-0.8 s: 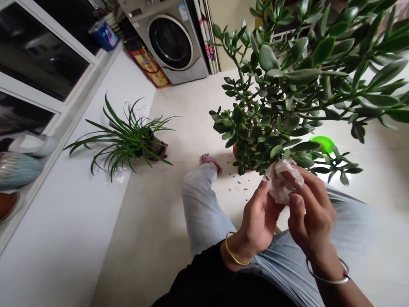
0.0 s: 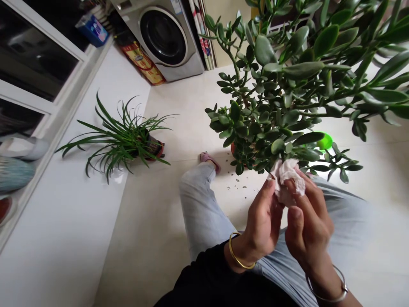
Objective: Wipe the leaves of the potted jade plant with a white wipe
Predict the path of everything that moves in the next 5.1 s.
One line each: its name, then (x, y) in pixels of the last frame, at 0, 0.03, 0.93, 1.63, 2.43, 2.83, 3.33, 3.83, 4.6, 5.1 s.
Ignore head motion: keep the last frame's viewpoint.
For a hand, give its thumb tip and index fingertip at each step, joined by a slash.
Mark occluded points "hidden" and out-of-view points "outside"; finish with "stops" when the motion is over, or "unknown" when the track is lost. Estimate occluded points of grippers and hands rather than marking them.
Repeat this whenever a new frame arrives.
white wipe: (286, 179) (287, 181) (283, 179) (279, 175) (250, 182) (252, 166) (258, 160) (247, 159) (247, 194) (295, 211)
left hand: (274, 177)/(289, 166) (274, 176)/(288, 165) (274, 178)/(284, 165) (275, 176)/(289, 165) (242, 176)/(246, 163) (254, 176)/(258, 168) (262, 174)/(267, 161) (248, 177)/(251, 166) (214, 196)/(216, 173) (196, 195)/(207, 189)
right hand: (290, 210)/(285, 181) (291, 211)/(284, 184) (287, 189)/(281, 171) (282, 187)/(277, 173) (250, 217)/(267, 192) (254, 182)/(256, 163) (260, 181)/(263, 158) (258, 183)/(261, 158) (276, 213)/(281, 203) unknown

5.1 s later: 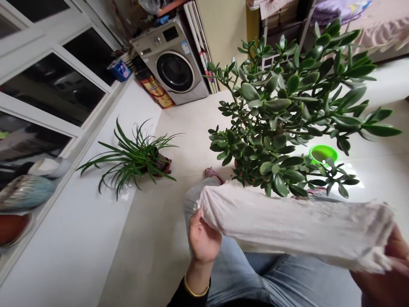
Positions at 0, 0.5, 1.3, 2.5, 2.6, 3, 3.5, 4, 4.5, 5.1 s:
white wipe: (294, 223) (293, 196) (279, 180) (281, 179) (281, 179) (278, 177) (278, 178) (300, 191) (282, 216) (276, 196)
left hand: (200, 208)/(210, 202) (244, 195)/(230, 173) (265, 172)/(268, 172) (252, 178)/(262, 181) (252, 178)/(262, 182) (252, 177)/(261, 181) (253, 177)/(263, 179) (238, 182)/(242, 180) (253, 210)/(255, 203) (273, 198)/(274, 191)

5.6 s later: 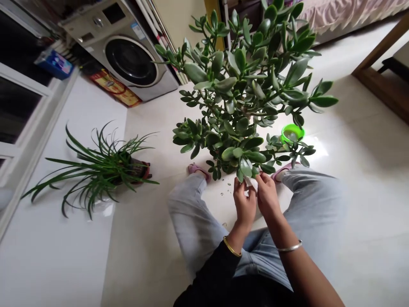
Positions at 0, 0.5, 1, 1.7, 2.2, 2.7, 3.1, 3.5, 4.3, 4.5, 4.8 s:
white wipe: (252, 182) (251, 181) (265, 188) (260, 181) (259, 182) (259, 182) (274, 187) (268, 183) (266, 176) stops
left hand: (250, 185)/(253, 178) (249, 183)/(251, 179) (253, 185)/(251, 180) (259, 178)/(260, 182) (259, 181)/(260, 184) (258, 180)/(260, 182) (257, 184)/(260, 180) (267, 183)/(271, 176) (268, 175)/(269, 164) (269, 175)/(272, 165) (264, 174)/(270, 166)
right hand: (253, 171)/(251, 174) (253, 168)/(253, 172) (282, 180)/(273, 180) (262, 169)/(261, 170) (261, 167)/(263, 167) (263, 170)/(264, 172) (298, 183)/(289, 185) (270, 179)/(270, 172) (266, 177)/(264, 167) (266, 177)/(262, 170) (267, 182)/(262, 173)

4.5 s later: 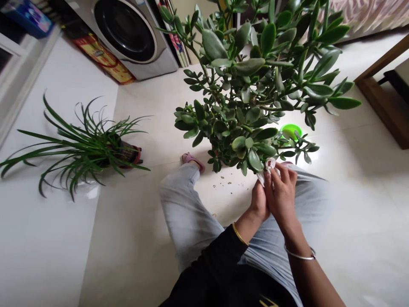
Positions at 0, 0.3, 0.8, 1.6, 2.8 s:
white wipe: (267, 171) (266, 172) (270, 179) (268, 182) (252, 175)
left hand: (269, 172)/(272, 163) (263, 171)/(270, 163) (264, 169)/(273, 162) (262, 175)/(272, 171) unknown
right hand: (266, 175)/(263, 167) (266, 179)/(261, 170) (281, 184)/(274, 176) (275, 192)/(268, 182) (250, 180)/(248, 169)

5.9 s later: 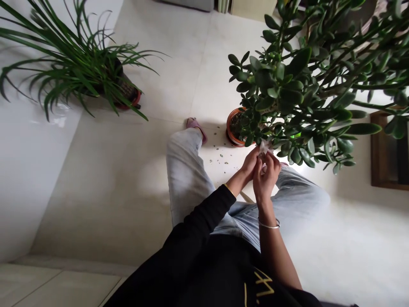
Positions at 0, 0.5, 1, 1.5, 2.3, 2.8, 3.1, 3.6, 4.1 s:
white wipe: (265, 149) (259, 155) (261, 144) (259, 147) (251, 154) (243, 146) (244, 143) (247, 145) (246, 152)
right hand: (259, 161)/(262, 152) (260, 160)/(264, 149) (253, 149)/(259, 134) (253, 156)/(258, 141) (255, 164)/(258, 150) (247, 157)/(247, 144) (248, 151)/(249, 139) (248, 162)/(248, 149) (258, 166)/(267, 149)

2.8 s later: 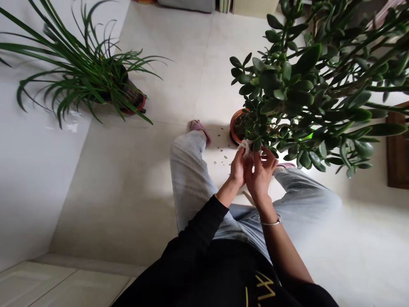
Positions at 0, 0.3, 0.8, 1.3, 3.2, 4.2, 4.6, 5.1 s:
white wipe: (248, 149) (249, 146) (252, 148) (250, 157) (236, 152) (253, 140) (251, 141) (242, 144)
left hand: (243, 147)/(253, 142) (245, 145)/(252, 142) (248, 145)/(256, 144) (231, 148)/(236, 139) (233, 140)/(232, 138) (249, 147)/(257, 139) (247, 145)/(255, 143) (239, 146)/(243, 146)
right hand: (252, 161)/(252, 147) (252, 155)/(253, 142) (253, 167)/(252, 152) (263, 171)/(273, 155) (247, 169)/(248, 158) (253, 141)/(252, 136) stops

